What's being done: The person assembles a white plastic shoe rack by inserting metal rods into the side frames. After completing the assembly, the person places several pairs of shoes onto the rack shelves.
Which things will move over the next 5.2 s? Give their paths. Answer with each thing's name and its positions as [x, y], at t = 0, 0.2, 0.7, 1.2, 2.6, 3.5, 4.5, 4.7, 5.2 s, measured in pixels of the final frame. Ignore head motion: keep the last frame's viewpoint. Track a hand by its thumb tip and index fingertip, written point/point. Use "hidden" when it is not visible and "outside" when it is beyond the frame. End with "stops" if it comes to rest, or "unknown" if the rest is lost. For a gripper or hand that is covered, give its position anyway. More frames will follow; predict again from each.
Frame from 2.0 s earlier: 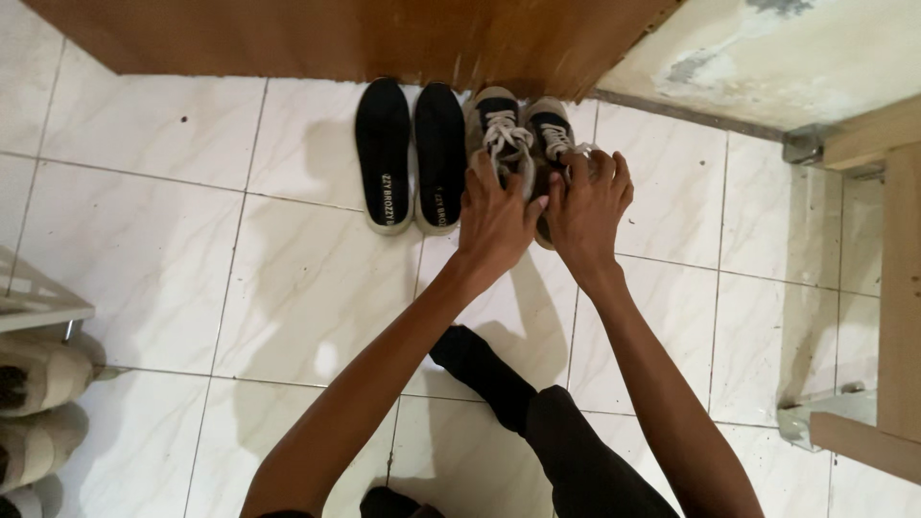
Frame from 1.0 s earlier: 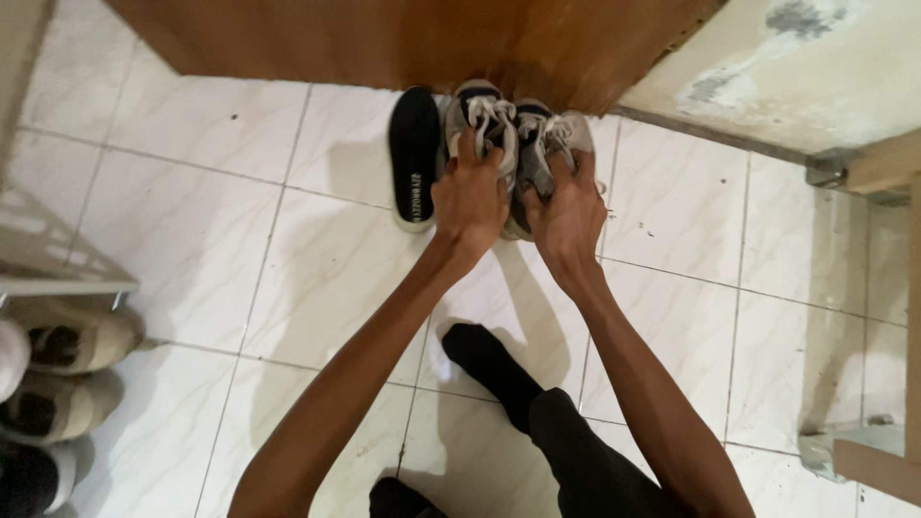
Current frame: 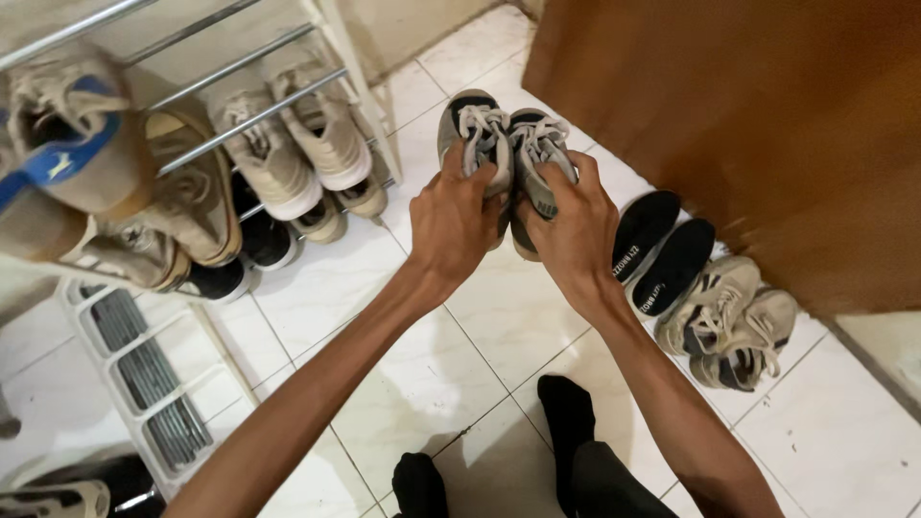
grey sneaker with black toe: [478, 152] [438, 151] [328, 124] [219, 85] [201, 41] [152, 90] stops
grey sneaker with black toe: [538, 173] [504, 168] [411, 129] [309, 76] [281, 26] [225, 64] stops
beige sneaker with dark stripes: [745, 341] [745, 341] [745, 341] [745, 341] [745, 341] [745, 341] [745, 341] [745, 341] [762, 326]
left hand: [497, 201]/[492, 180] [456, 200]/[447, 177] [326, 200]/[309, 168] [209, 175]/[182, 144] [188, 63]/[143, 27] [486, 133]/[481, 99] [681, 334]/[703, 317] [669, 335]/[691, 329] [690, 321]/[707, 304]
right hand: [522, 203]/[538, 167] [474, 202]/[488, 161] [357, 184]/[356, 146] [253, 156]/[232, 112] [213, 52]/outside [504, 126]/[519, 108] [720, 347]/[738, 345] [699, 363]/[724, 359] [728, 348]/[742, 342]

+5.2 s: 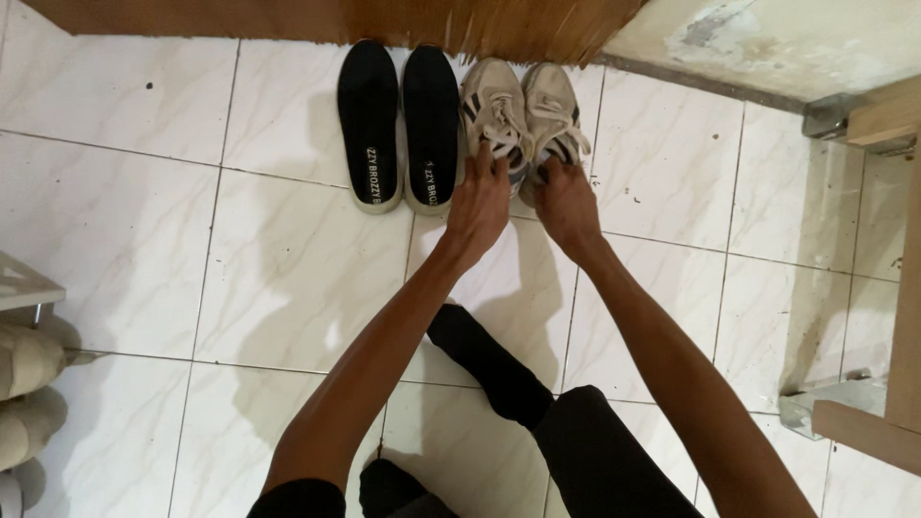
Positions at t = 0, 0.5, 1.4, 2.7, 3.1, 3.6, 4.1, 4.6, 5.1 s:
beige sneaker with dark stripes: [495, 127] [483, 115] [180, 204] hidden hidden hidden hidden hidden hidden
beige sneaker with dark stripes: [553, 129] [540, 135] [248, 203] outside hidden hidden hidden hidden hidden
left hand: [495, 189]/[496, 161] [491, 153]/[467, 119] [221, 286]/[93, 220] unknown
right hand: [541, 187]/[547, 170] [529, 156]/[551, 135] [257, 293]/[201, 193] unknown

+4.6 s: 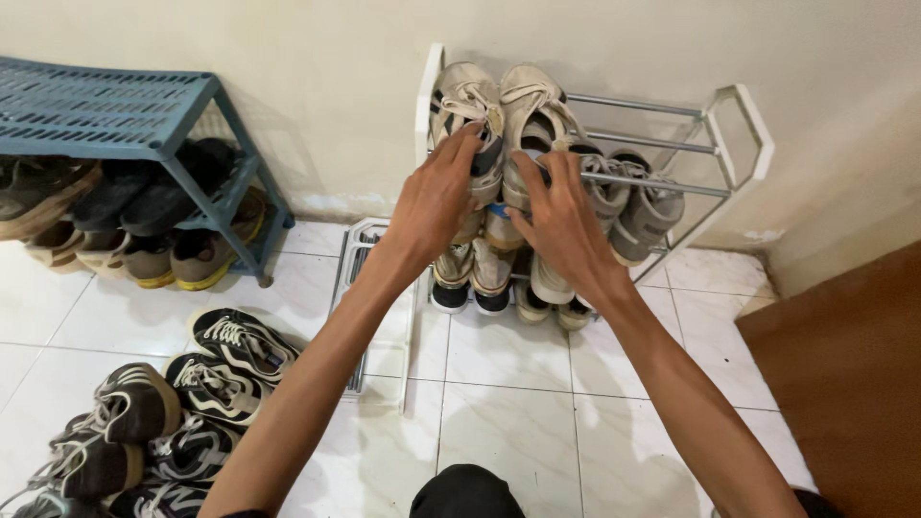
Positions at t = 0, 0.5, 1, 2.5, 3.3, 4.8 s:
black slip-on shoe: [833, 511] [833, 511] [833, 511] [833, 511] [833, 511] [916, 466]
left hand: [471, 203]/[479, 142] [452, 190]/[471, 138] [457, 180]/[467, 127] [796, 341]/[862, 321] outside/[840, 510] [805, 476]/[809, 469]
right hand: [509, 215]/[516, 154] [500, 202]/[508, 140] [499, 191]/[506, 137] [874, 376]/outside outside outside

